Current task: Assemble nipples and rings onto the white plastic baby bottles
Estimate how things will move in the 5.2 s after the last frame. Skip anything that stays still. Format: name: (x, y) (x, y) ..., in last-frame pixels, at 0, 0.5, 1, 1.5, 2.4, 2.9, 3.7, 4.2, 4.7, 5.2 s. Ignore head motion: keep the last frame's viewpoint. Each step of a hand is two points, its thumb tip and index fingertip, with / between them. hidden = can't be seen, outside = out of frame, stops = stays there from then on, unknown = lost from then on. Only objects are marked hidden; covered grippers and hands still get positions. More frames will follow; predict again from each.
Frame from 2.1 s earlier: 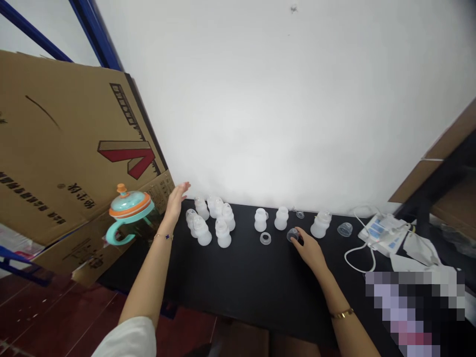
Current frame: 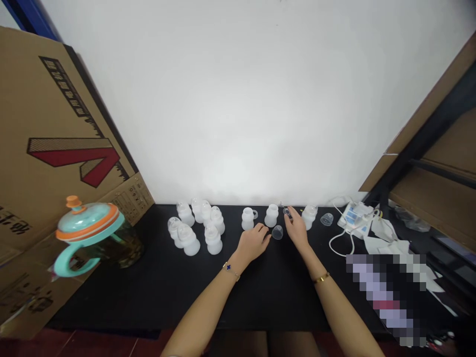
white plastic screw ring: (258, 237) (258, 236) (263, 226) (262, 222) (260, 221) (261, 221) (264, 225) (266, 225) stops
clear silicone nipple: (287, 213) (282, 219) (279, 220) (273, 224) (271, 223) (270, 223) (267, 226) stops
left hand: (269, 235)/(269, 232) (262, 243)/(257, 235) (267, 230)/(264, 219) (267, 226)/(261, 216) (255, 216)/(262, 218) (256, 217)/(263, 219) (259, 219)/(266, 222) (264, 223)/(267, 224) (266, 223)/(267, 223) (265, 223)/(267, 228)
right hand: (286, 214)/(285, 206) (286, 218)/(283, 213) (279, 222)/(281, 210) (279, 221)/(280, 219) (275, 222)/(270, 235) (274, 224)/(270, 236) (271, 227)/(266, 237) (269, 227)/(268, 236) (267, 228)/(268, 236) (266, 228)/(267, 226)

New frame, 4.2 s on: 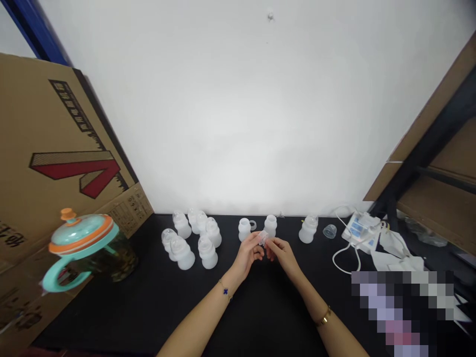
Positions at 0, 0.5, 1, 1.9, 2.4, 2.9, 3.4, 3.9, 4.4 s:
left hand: (261, 235)/(264, 236) (263, 235)/(265, 235) (262, 235)/(264, 240) (270, 245)/(260, 230) (263, 240)/(263, 233) stops
right hand: (266, 239)/(265, 249) (264, 240)/(266, 248) (264, 241)/(265, 238) (270, 237)/(269, 244) (266, 238)/(264, 239) (265, 241)/(265, 236) (265, 241)/(265, 236) (263, 241)/(262, 240) (264, 242)/(262, 241)

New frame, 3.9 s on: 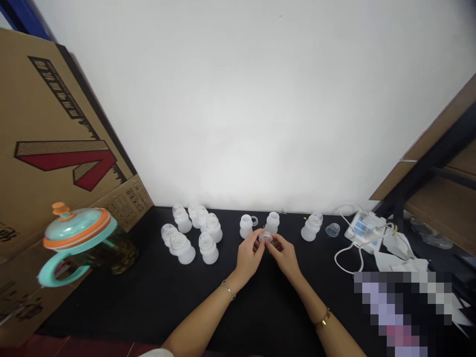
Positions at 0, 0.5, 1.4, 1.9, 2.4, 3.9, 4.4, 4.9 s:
left hand: (264, 239)/(266, 232) (263, 240)/(268, 230) (265, 241)/(262, 231) (265, 240)/(264, 236) (266, 241)/(265, 244) stops

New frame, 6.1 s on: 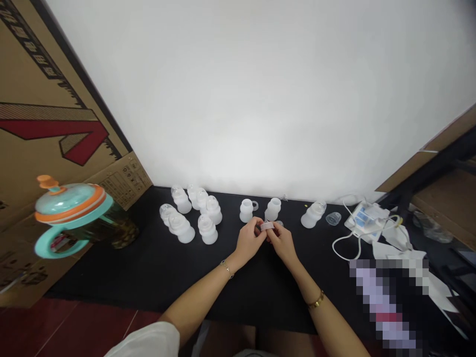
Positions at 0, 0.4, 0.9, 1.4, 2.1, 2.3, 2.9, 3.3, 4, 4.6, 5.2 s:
left hand: (265, 230)/(265, 227) (265, 225)/(265, 227) (265, 228)/(266, 233) (264, 227)/(260, 237) (264, 227)/(259, 238) (264, 225)/(261, 236) (263, 224)/(263, 229) (260, 223)/(260, 230) (266, 224)/(266, 228) (264, 223)/(262, 232) (263, 224)/(261, 233)

